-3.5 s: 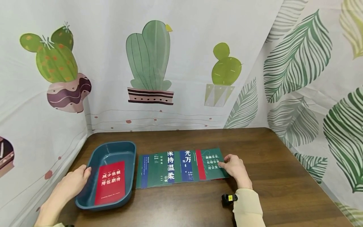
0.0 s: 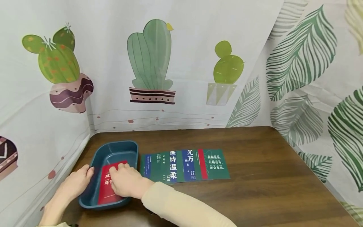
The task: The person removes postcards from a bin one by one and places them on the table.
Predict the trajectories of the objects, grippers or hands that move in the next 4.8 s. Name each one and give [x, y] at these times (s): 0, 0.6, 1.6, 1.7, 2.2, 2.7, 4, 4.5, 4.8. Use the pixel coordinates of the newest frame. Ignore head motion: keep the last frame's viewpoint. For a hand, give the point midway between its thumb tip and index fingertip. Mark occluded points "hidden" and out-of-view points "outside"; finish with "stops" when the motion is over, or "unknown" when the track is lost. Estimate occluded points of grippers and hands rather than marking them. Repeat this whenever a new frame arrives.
red postcard reading 减少依赖 降低期待: [113, 182] [113, 183] [119, 171] [116, 170] [131, 161] [162, 159] [223, 158] [223, 162] [223, 163]
right hand: [110, 180] [107, 174] [114, 165] [115, 164] [131, 149] [161, 148] [223, 149] [223, 153] [225, 154]

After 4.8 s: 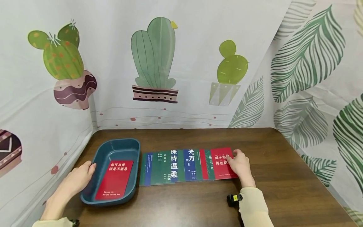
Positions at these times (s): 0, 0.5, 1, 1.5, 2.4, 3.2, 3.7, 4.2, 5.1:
red postcard reading 你可以哭 但是不能怂: [115, 179] [115, 179] [115, 179] [115, 179] [115, 179] [110, 179] [105, 176] [104, 173] [113, 170]
right hand: [226, 154] [228, 155] [224, 150] [205, 144] [116, 160] [121, 161] [104, 175] [105, 174] [118, 167]

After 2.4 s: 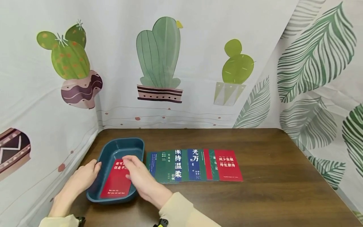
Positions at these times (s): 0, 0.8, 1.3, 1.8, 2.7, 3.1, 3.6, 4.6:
red postcard reading 你可以哭 但是不能怂: [118, 178] [116, 177] [111, 174] [111, 171] [119, 168] [116, 172] [117, 167] [174, 150]
right hand: [121, 159] [126, 160] [109, 174] [110, 173] [123, 166] [120, 168] [123, 163] [182, 147]

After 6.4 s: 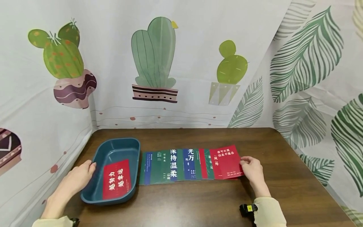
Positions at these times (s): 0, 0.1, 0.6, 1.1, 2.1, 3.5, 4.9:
right hand: [236, 159] [237, 159] [238, 160] [237, 158] [190, 151] [111, 160] unknown

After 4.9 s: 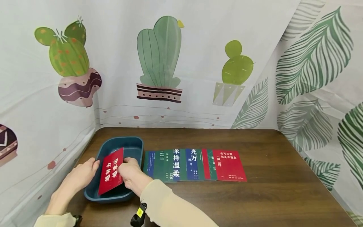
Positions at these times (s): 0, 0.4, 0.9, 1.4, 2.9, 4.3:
red postcard reading 越努力 越幸运: hidden [123, 164] [154, 156] [194, 155] [242, 165] [240, 166]

